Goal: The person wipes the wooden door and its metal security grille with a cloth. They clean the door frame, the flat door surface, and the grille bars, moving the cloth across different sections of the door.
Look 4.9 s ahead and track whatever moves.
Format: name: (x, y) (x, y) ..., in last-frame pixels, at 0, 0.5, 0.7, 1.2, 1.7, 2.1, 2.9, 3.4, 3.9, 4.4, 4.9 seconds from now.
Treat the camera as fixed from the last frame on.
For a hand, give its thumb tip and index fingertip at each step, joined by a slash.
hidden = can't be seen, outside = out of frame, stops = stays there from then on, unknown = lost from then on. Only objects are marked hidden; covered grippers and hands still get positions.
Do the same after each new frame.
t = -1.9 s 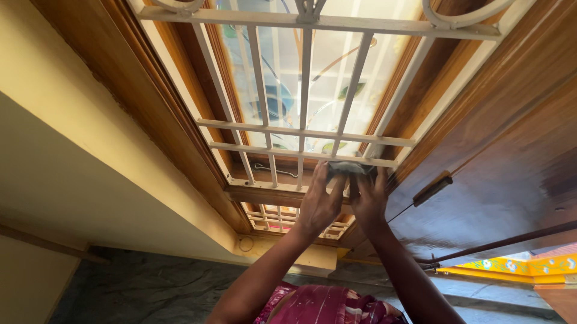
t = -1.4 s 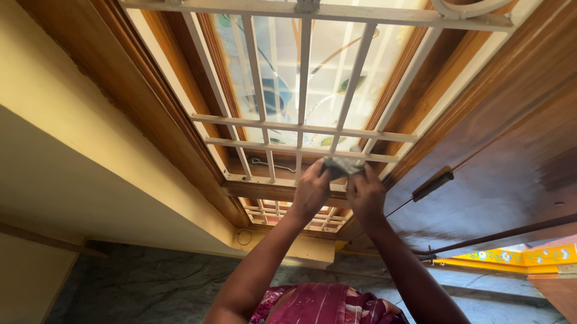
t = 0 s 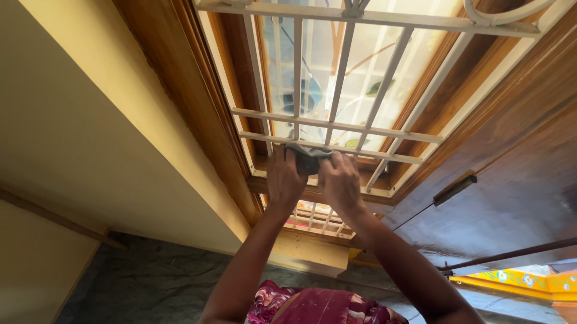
grey-green cleaning cloth: (307, 157) (294, 181) (286, 162) (292, 176) (296, 174) (289, 165) (281, 154) (264, 160) (300, 148) (407, 144) (241, 119)
left hand: (299, 163)/(294, 152) (281, 185)/(281, 175) (272, 163)/(263, 154) (280, 172)/(264, 155) (293, 188)/(287, 188) (283, 182)/(279, 167) (269, 153)/(262, 139) (233, 169)/(228, 155) (280, 156)/(282, 147) (371, 156)/(375, 150) (227, 132)/(224, 119)
right hand: (324, 170)/(322, 161) (306, 189)/(307, 186) (293, 163)/(299, 163) (293, 176)/(297, 176) (295, 172)/(294, 170) (293, 159)/(292, 156) (289, 155)/(293, 150) (274, 165)/(278, 158) (332, 165)/(330, 158) (423, 152)/(428, 146) (266, 130)/(261, 125)

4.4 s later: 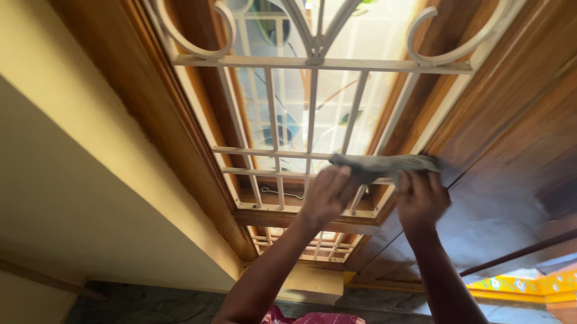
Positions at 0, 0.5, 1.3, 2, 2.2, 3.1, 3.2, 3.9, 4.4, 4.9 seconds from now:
grey-green cleaning cloth: (383, 167) (221, 157) (393, 127) (374, 135) (368, 150) (328, 128) (325, 143) (278, 82) (279, 149) (233, 86)
left hand: (351, 182)/(354, 176) (207, 171)/(203, 159) (354, 127)/(357, 114) (363, 131)/(354, 122) (340, 138)/(342, 126) (316, 131)/(307, 119) (312, 149)/(303, 140) (262, 80)/(252, 69) (260, 153)/(253, 146) (211, 68)/(192, 50)
right hand: (399, 173)/(403, 168) (247, 165)/(241, 161) (402, 131)/(417, 116) (387, 141)/(394, 133) (384, 141)/(388, 137) (341, 130)/(355, 128) (341, 147)/(352, 142) (290, 80)/(301, 69) (291, 149)/(300, 140) (236, 75)/(246, 67)

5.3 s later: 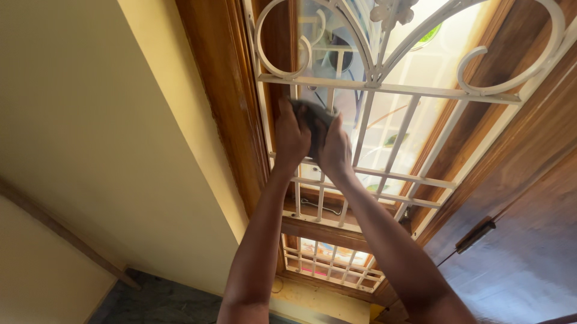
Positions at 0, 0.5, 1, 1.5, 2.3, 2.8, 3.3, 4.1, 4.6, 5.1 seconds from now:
grey-green cleaning cloth: (315, 121) (301, 159) (276, 104) (276, 149) (312, 112) (323, 169) (353, 111) (380, 159) (404, 113) (388, 172)
left hand: (302, 109)/(296, 103) (279, 156)/(273, 141) (267, 99)/(234, 75) (263, 148)/(240, 125) (297, 102)/(298, 93) (301, 153)/(299, 144) (342, 99)/(335, 96) (365, 154)/(352, 139) (388, 110)/(381, 91) (374, 163)/(372, 156)
right hand: (321, 123)/(333, 113) (312, 161)/(316, 149) (286, 109)/(302, 97) (289, 150)/(293, 146) (321, 106)/(334, 95) (338, 164)/(342, 161) (362, 106)/(375, 101) (393, 168)/(402, 165) (416, 109)/(425, 112) (401, 180)/(405, 179)

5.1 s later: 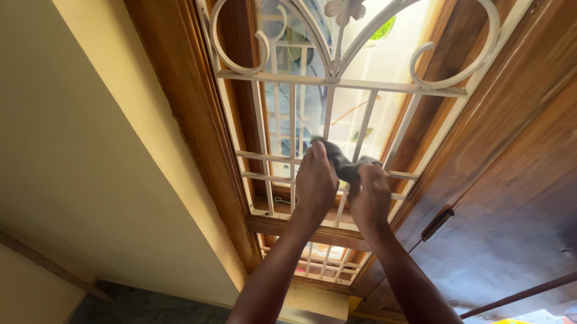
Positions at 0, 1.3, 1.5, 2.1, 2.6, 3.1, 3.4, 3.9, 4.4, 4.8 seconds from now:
grey-green cleaning cloth: (343, 165) (427, 162) (435, 136) (360, 190) (370, 177) (385, 183) (372, 177) (283, 168) (234, 162) (322, 175)
left hand: (330, 157)/(327, 150) (393, 154)/(392, 150) (398, 154)/(398, 147) (328, 178)/(328, 172) (349, 192)/(350, 163) (369, 192)/(372, 183) (353, 188)/(356, 168) (269, 174)/(270, 162) (227, 170)/(225, 158) (310, 183)/(314, 167)
right hand: (356, 172)/(359, 171) (450, 142)/(458, 138) (437, 134)/(451, 132) (374, 178)/(378, 170) (384, 184)/(387, 172) (396, 185)/(397, 178) (374, 182)/(382, 175) (296, 177)/(292, 169) (246, 171)/(244, 166) (337, 184)/(335, 176)

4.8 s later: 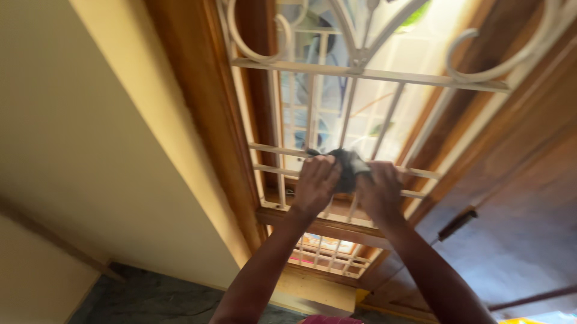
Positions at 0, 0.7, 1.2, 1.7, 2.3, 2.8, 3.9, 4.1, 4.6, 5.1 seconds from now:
grey-green cleaning cloth: (346, 169) (354, 195) (264, 169) (381, 186) (343, 192) (273, 185) (302, 214) (330, 198) (327, 220) (347, 219)
left hand: (333, 177)/(339, 161) (333, 193)/(330, 195) (249, 177)/(246, 162) (358, 184)/(361, 173) (319, 192)/(322, 187) (265, 191)/(263, 179) (302, 223)/(300, 220) (316, 207)/(315, 198) (327, 228)/(324, 225) (342, 225)/(344, 206)
right hand: (361, 179)/(359, 171) (366, 209)/(367, 202) (279, 174)/(283, 172) (410, 191)/(407, 179) (356, 205)/(358, 194) (284, 202)/(285, 188) (310, 225)/(310, 220) (330, 210)/(335, 197) (336, 231)/(334, 223) (350, 224)/(346, 223)

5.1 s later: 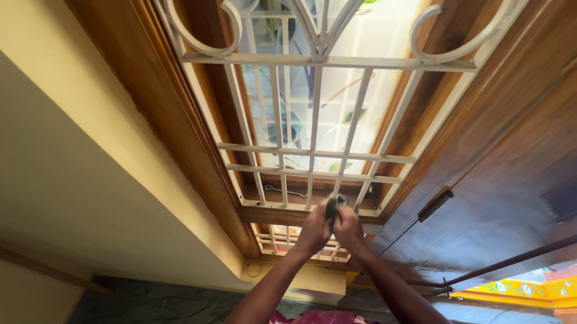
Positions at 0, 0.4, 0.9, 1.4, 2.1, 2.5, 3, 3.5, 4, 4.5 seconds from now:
grey-green cleaning cloth: (335, 207) (373, 197) (383, 212) (392, 212) (407, 212) (379, 210) (370, 233) (352, 223) (359, 218) (351, 219)
left hand: (331, 215)/(331, 195) (355, 215)/(360, 196) (378, 223)/(378, 215) (393, 213)/(393, 199) (382, 219)/(380, 217) (368, 219)/(366, 212) (365, 236)/(365, 238) (334, 218)/(335, 210) (353, 234)/(358, 214) (335, 231)/(336, 211)
right hand: (338, 211)/(334, 211) (371, 209)/(373, 198) (393, 217)/(394, 203) (393, 214)/(394, 198) (406, 220)/(410, 217) (374, 216)/(382, 211) (374, 240)/(383, 227) (366, 238)/(372, 209) (358, 237)/(368, 212) (361, 238)/(364, 219)

